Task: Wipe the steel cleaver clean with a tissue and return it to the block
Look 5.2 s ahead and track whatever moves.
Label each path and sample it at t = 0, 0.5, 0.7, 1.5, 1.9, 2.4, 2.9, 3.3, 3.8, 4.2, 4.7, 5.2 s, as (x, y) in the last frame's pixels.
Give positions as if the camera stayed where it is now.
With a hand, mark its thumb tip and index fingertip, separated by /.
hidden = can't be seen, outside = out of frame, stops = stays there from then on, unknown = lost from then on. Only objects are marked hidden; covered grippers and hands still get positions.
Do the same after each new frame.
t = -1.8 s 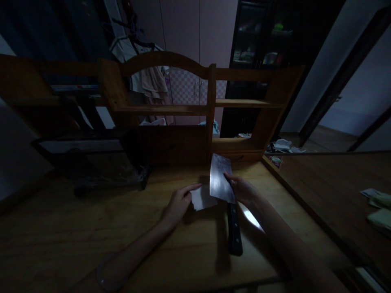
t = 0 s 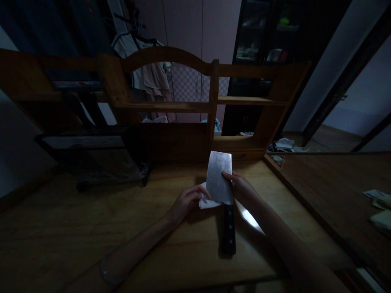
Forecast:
white tissue: (207, 202) (207, 201) (207, 201) (207, 201) (207, 201) (207, 201) (207, 201) (208, 201) (207, 201) (206, 200) (205, 199) (200, 195)
left hand: (203, 195)/(208, 198) (207, 192)/(208, 199) (207, 193)/(209, 198) (208, 194)/(210, 198) (208, 195)/(210, 198) (208, 195)/(208, 200) (207, 197)/(206, 199) (208, 198)/(207, 200) (206, 196)/(204, 199) (203, 195)/(201, 197) (201, 196)/(200, 195) (198, 186)/(197, 191)

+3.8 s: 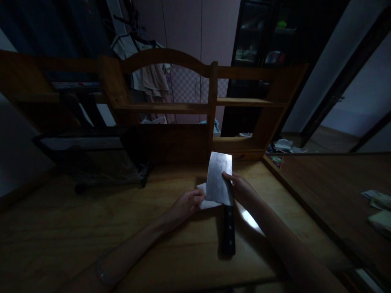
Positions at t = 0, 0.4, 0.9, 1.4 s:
white tissue: (206, 202) (205, 201) (204, 201) (199, 196)
left hand: (205, 197)/(204, 200) (202, 196)/(201, 198) (200, 198)/(199, 196) (197, 188)/(196, 192)

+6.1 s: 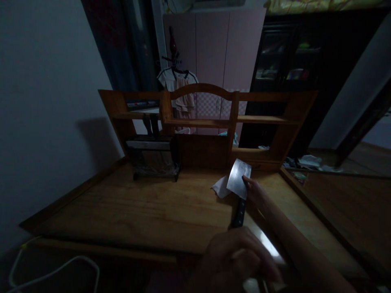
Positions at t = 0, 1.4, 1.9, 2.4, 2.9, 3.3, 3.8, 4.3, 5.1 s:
steel cleaver with black handle: (239, 188) (136, 88) (142, 98) (143, 100) (147, 111) (142, 117) (144, 121) stops
right hand: (241, 179)/(238, 177) (227, 181)/(225, 177) (228, 186)/(227, 177) (226, 189)/(226, 179) (226, 189)/(226, 179) (226, 189)/(225, 179) (227, 189)/(226, 179) stops

